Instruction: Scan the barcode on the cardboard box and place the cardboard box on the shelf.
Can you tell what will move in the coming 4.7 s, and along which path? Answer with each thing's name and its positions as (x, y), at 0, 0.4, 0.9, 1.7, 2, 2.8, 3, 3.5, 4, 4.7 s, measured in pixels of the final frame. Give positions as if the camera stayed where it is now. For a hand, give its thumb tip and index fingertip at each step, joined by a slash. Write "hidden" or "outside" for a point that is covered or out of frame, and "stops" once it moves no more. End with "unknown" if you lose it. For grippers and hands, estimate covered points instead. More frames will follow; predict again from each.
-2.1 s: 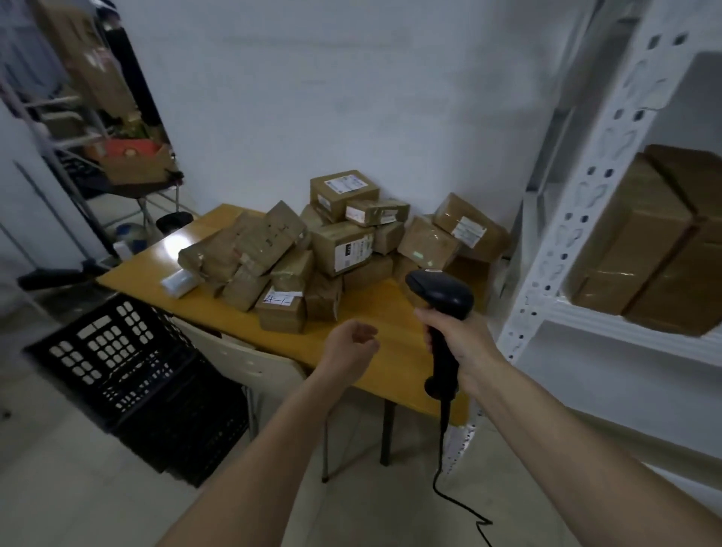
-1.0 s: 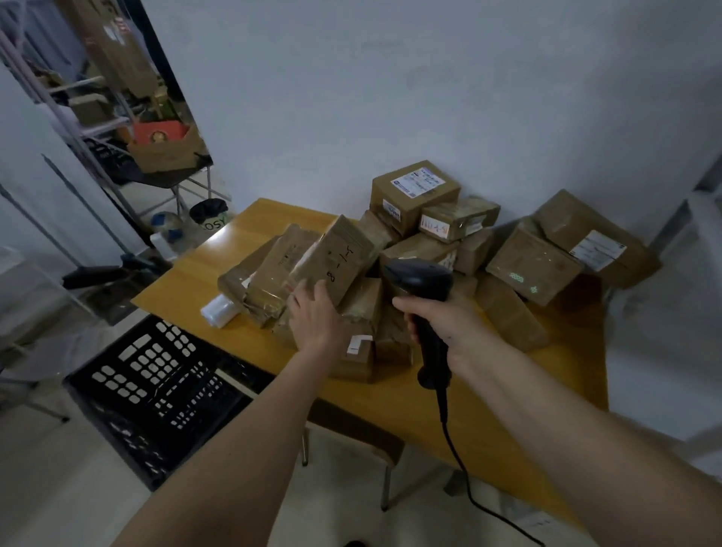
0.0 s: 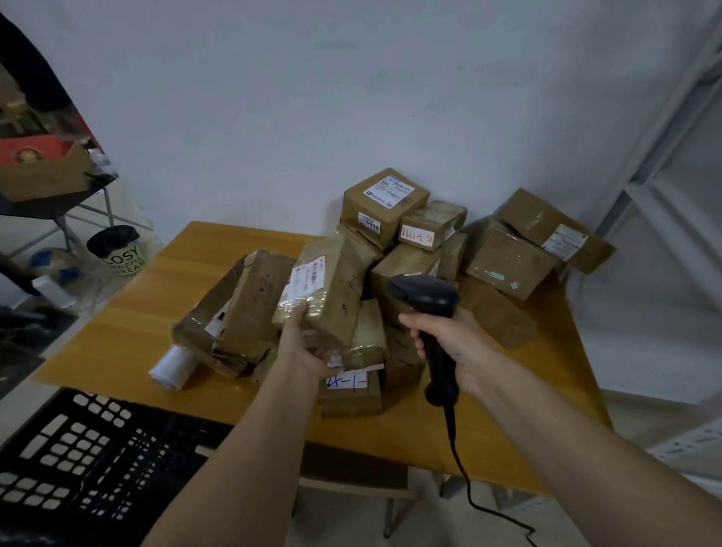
black corded barcode scanner: (434, 333) (467, 310) (468, 315) (527, 330) (521, 313) (502, 349) (504, 350) (642, 376) outside hidden
oblong cardboard box with red stickers: (322, 291) (374, 271) (390, 284) (416, 351) (390, 287) (380, 281) (388, 283) (506, 333) outside hidden
left hand: (315, 299)/(322, 323) (389, 317)/(352, 302) (418, 315)/(416, 312) (366, 332)/(375, 327) (364, 301)/(355, 291) (348, 299)/(351, 281) (356, 301)/(359, 283) (444, 331)/(457, 322) outside outside
right hand: (398, 320)/(402, 320) (439, 280)/(453, 282) (418, 310)/(426, 289) (490, 350)/(467, 307) (478, 306)/(480, 304) (451, 341)/(462, 358) (455, 342)/(457, 348) (595, 344)/(608, 330) outside unknown

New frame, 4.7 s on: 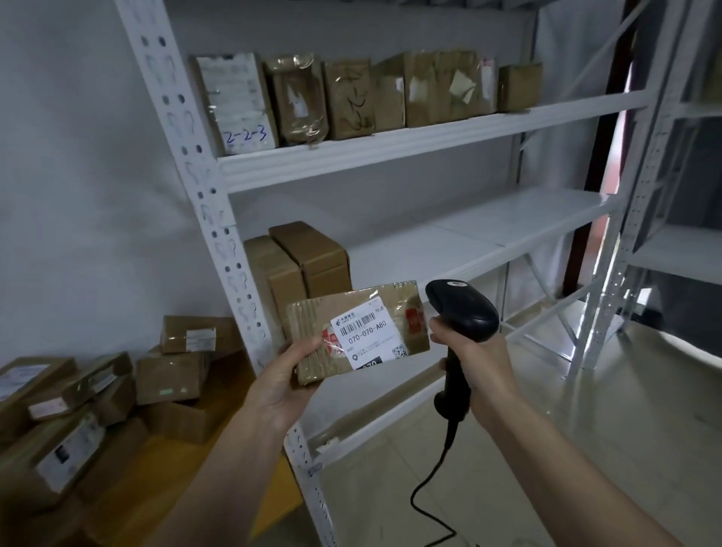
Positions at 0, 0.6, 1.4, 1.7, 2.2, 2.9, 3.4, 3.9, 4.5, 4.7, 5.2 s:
black corded barcode scanner: (460, 343) (458, 292) (430, 261) (419, 265) (409, 272) (327, 334) (190, 444) (85, 508) (66, 465) (71, 467) (62, 464)
oblong cardboard box with red stickers: (359, 330) (378, 277) (380, 267) (369, 273) (354, 275) (362, 284) stops
left hand: (322, 345)/(320, 330) (383, 278)/(341, 278) (413, 275)/(356, 281) (406, 292)/(355, 298) (387, 288)/(343, 306) (276, 377)/(276, 369) outside/(85, 537) outside (3, 533)/outside (11, 531)/outside outside
right hand: (428, 321)/(436, 320) (429, 274)/(439, 271) (408, 256)/(412, 250) (399, 259)/(400, 255) (389, 267)/(388, 266) (302, 344)/(307, 344) (148, 460)/(167, 458) (35, 534)/(49, 526) (26, 483)/(40, 478) (33, 486)/(46, 480) (22, 471)/(37, 475)

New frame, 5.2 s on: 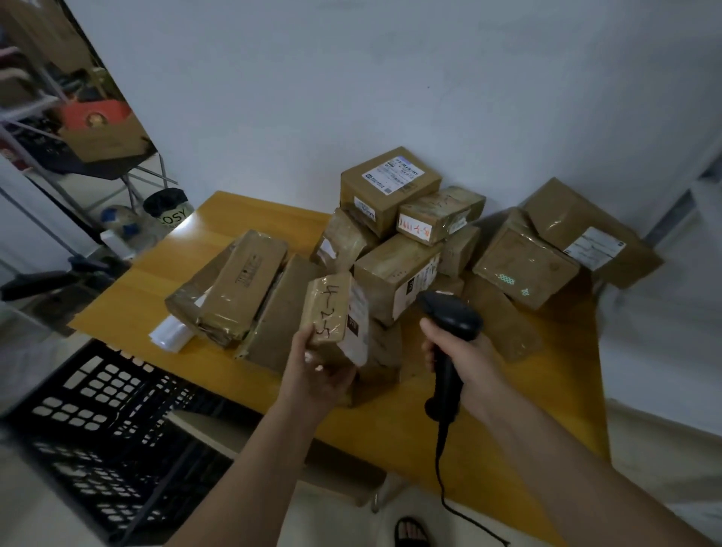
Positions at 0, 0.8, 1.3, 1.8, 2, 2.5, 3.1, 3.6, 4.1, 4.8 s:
black corded barcode scanner: (449, 350) (498, 538) outside hidden hidden hidden hidden hidden hidden hidden
small cardboard box marked 4-2-5: (336, 319) (407, 475) (456, 435) (571, 443) (610, 460) (706, 530) hidden hidden hidden hidden
left hand: (319, 326)/(336, 337) (392, 530)/(403, 457) outside/(433, 427) outside/(502, 386) outside/(532, 401) outside/(646, 463) unknown
right hand: (417, 327)/(422, 337) (432, 492)/(447, 489) outside unknown

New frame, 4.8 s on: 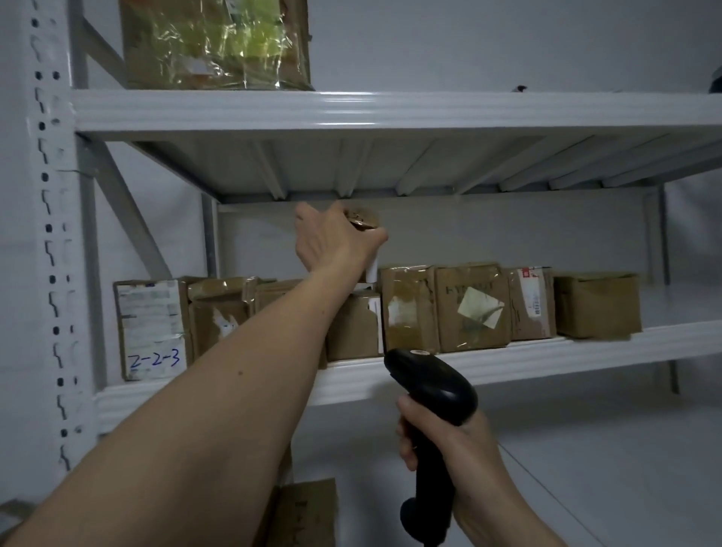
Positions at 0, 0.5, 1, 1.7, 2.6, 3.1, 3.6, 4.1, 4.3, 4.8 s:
black corded barcode scanner: (432, 431) (415, 430) (286, 490) outside outside outside outside outside outside outside
small cardboard box marked 4-2-5: (361, 239) (362, 266) (325, 273) hidden hidden hidden hidden hidden hidden hidden
left hand: (382, 227)/(345, 216) (386, 233)/(334, 233) (260, 296)/(258, 323) outside outside outside outside outside outside outside
right hand: (392, 412)/(394, 421) (379, 409)/(378, 410) (245, 464)/(245, 478) outside outside outside outside outside outside outside

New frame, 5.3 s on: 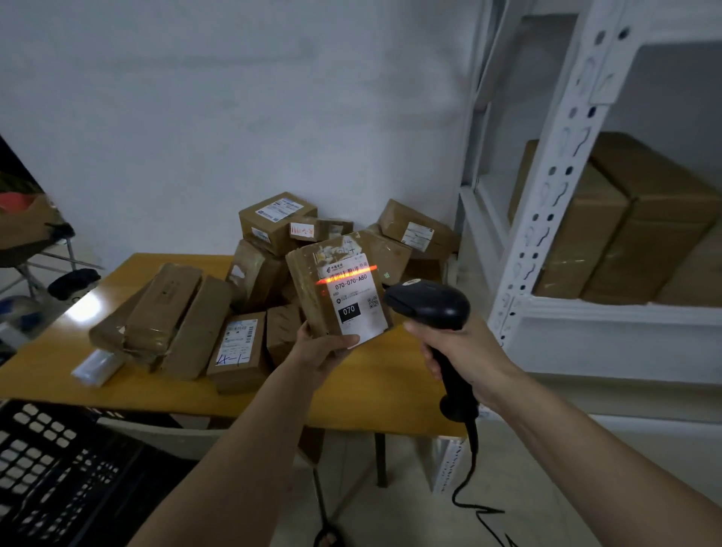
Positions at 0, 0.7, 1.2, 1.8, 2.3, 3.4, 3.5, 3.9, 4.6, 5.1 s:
black corded barcode scanner: (443, 341) (482, 368) (617, 402) outside outside outside outside outside (467, 357) (388, 349)
taped cardboard box with 070 label: (338, 292) (374, 324) (503, 354) outside outside outside outside outside hidden hidden
left hand: (359, 344)/(337, 317) (398, 382)/(380, 366) (481, 414)/(467, 379) outside/(684, 370) outside outside outside (661, 301)/(667, 292) (371, 359)/(369, 363) (320, 357)/(319, 356)
right hand: (402, 323)/(417, 350) (441, 351)/(442, 344) (573, 361)/(573, 368) outside outside outside outside outside (429, 340)/(442, 353) (354, 339)/(362, 344)

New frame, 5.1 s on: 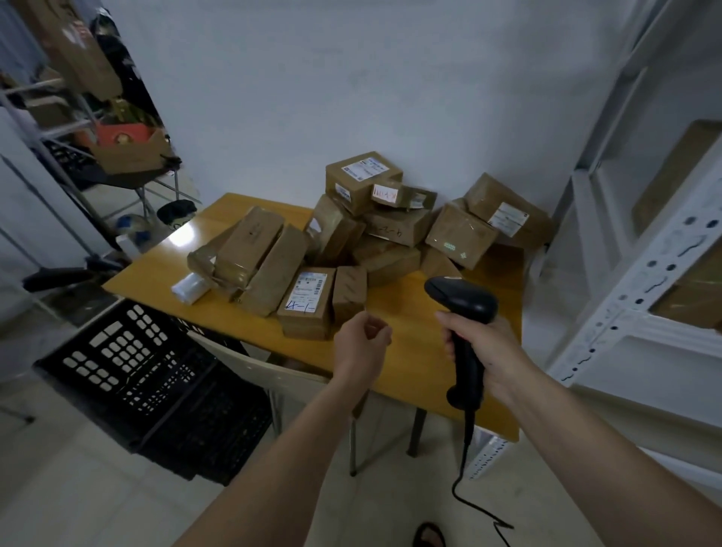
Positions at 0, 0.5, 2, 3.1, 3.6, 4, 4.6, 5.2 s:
black corded barcode scanner: (465, 335) (476, 264) (531, 239) (510, 229) (528, 249) (535, 268) (505, 298) (473, 321)
wide flat cardboard box with small label: (509, 211) (509, 211) (505, 202) (477, 153) (465, 185) (450, 188) (415, 203) (404, 219)
left hand: (389, 326)/(388, 325) (414, 255)/(414, 255) (519, 228)/(541, 197) (468, 184)/(455, 176) (471, 224)/(459, 216) (457, 235)/(457, 223) (424, 249)/(423, 236) (405, 275)/(409, 258)
right hand: (431, 317)/(437, 324) (448, 248)/(451, 255) (521, 224)/(522, 230) (492, 212)/(494, 217) (504, 229)/(502, 228) (500, 247)/(502, 263) (467, 274)/(477, 296) (434, 297)/(446, 320)

